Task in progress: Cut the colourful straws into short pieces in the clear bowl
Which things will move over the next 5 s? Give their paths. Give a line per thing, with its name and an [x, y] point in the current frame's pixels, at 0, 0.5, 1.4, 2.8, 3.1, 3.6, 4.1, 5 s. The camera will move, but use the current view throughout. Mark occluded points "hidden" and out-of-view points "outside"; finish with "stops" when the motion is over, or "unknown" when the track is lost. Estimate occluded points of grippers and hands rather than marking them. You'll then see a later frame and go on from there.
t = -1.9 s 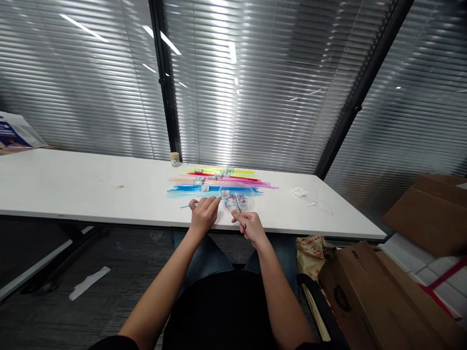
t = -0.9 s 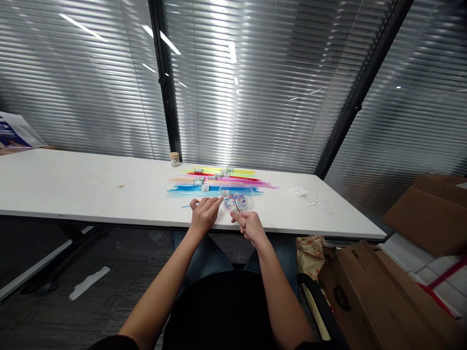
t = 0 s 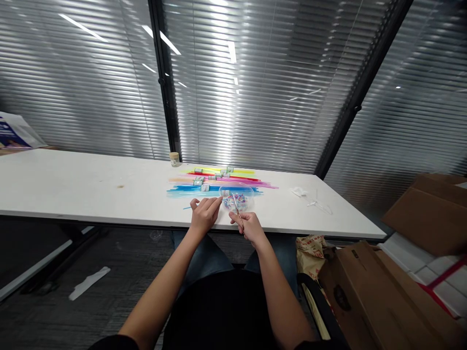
blue straw: [188, 207] [189, 206] [225, 198] stops

